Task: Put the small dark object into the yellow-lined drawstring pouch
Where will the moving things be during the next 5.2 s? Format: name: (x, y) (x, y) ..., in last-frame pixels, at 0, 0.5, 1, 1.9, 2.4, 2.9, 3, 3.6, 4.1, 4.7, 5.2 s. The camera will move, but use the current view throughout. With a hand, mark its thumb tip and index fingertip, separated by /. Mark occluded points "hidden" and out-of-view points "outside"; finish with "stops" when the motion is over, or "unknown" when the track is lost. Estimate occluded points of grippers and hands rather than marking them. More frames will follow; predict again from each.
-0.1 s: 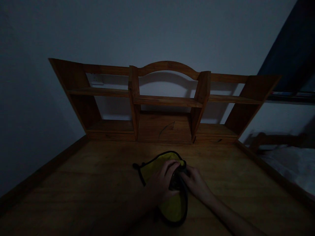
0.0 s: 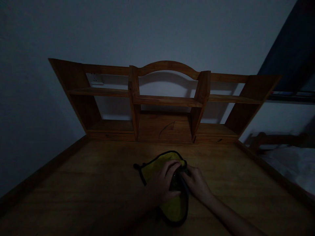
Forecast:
yellow cloth pouch with black trim: (166, 184) (171, 181) (166, 183) (171, 182) (168, 179) (165, 181) (166, 180) (173, 174) (169, 171) (165, 178) (166, 179)
left hand: (180, 190)/(181, 164) (179, 189)/(182, 163) (179, 189)/(176, 160) (182, 196)/(183, 166) (179, 189)/(178, 161) (181, 190)/(183, 167) (182, 192)/(184, 167) (175, 190)/(182, 162) (175, 184)/(177, 160) (176, 186)/(180, 164) (177, 187)/(179, 164)
right hand: (181, 171)/(178, 173) (182, 170)/(179, 169) (179, 173)/(176, 168) (181, 172)/(179, 170) (179, 172)/(177, 167) (178, 175)/(175, 170) (180, 174)/(175, 169) (184, 171)/(182, 170) (181, 173)/(178, 164) (180, 175)/(176, 169) (179, 172)/(175, 168)

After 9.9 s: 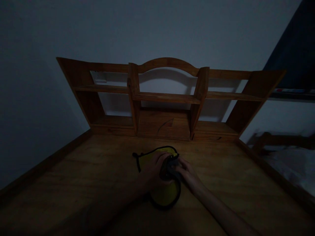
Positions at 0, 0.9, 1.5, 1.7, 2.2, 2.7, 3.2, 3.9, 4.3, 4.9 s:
small dark glass jar: (167, 169) (167, 172) (168, 175) (169, 173) stops
left hand: (171, 181)/(171, 155) (173, 184)/(171, 157) (174, 188)/(173, 159) (173, 187)/(172, 157) (173, 184)/(172, 158) stops
right hand: (174, 167)/(171, 161) (173, 163)/(173, 167) (175, 166)/(171, 154) (173, 168)/(171, 154) (173, 168)/(173, 152) (173, 166)/(173, 153) (174, 169)/(172, 155) (175, 163)/(171, 162) (175, 165)/(172, 158) (177, 163)/(174, 158)

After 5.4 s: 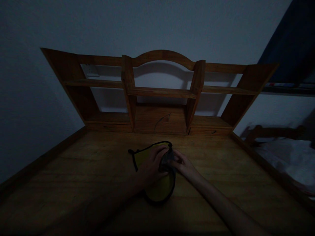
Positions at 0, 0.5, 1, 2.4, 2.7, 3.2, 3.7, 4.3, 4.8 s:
left hand: (166, 170)/(169, 150) (166, 170)/(175, 154) (167, 172)/(174, 153) (168, 173)/(170, 152) (166, 171)/(169, 151) (165, 167)/(168, 149) (165, 167)/(170, 151) (164, 168)/(170, 151) (166, 166)/(166, 148)
right hand: (169, 161)/(167, 152) (174, 159)/(169, 154) (174, 158)/(173, 155) (173, 158)/(169, 157) (173, 158)/(169, 152) (170, 161)/(169, 150) (170, 161)/(170, 151) (171, 158)/(172, 155) (171, 158)/(171, 152)

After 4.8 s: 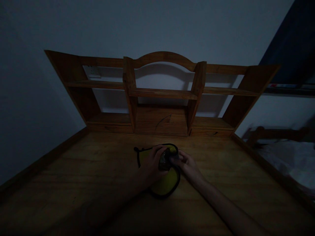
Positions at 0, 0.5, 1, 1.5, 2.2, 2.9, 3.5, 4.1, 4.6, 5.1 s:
small dark glass jar: (165, 161) (163, 159) (163, 159) (164, 159) (165, 163) stops
yellow cloth pouch with black trim: (159, 169) (155, 170) (156, 177) (157, 172) (157, 169) (159, 170) (154, 173) (154, 171) (155, 172) (155, 170)
left hand: (167, 167)/(167, 149) (166, 167)/(165, 147) (169, 169)/(164, 147) (169, 168)/(164, 147) (166, 170)/(170, 152) (167, 170)/(169, 151) (168, 171)/(170, 151) (167, 175)/(173, 155) (169, 176)/(171, 152) (166, 174)/(171, 153)
right hand: (172, 159)/(172, 153) (171, 165)/(167, 152) (173, 157)/(169, 155) (174, 157)/(171, 154) (171, 165)/(170, 152) (172, 160)/(172, 157) (171, 160)/(168, 156) (170, 162)/(168, 161) (170, 159)/(169, 159) (171, 164)/(169, 158)

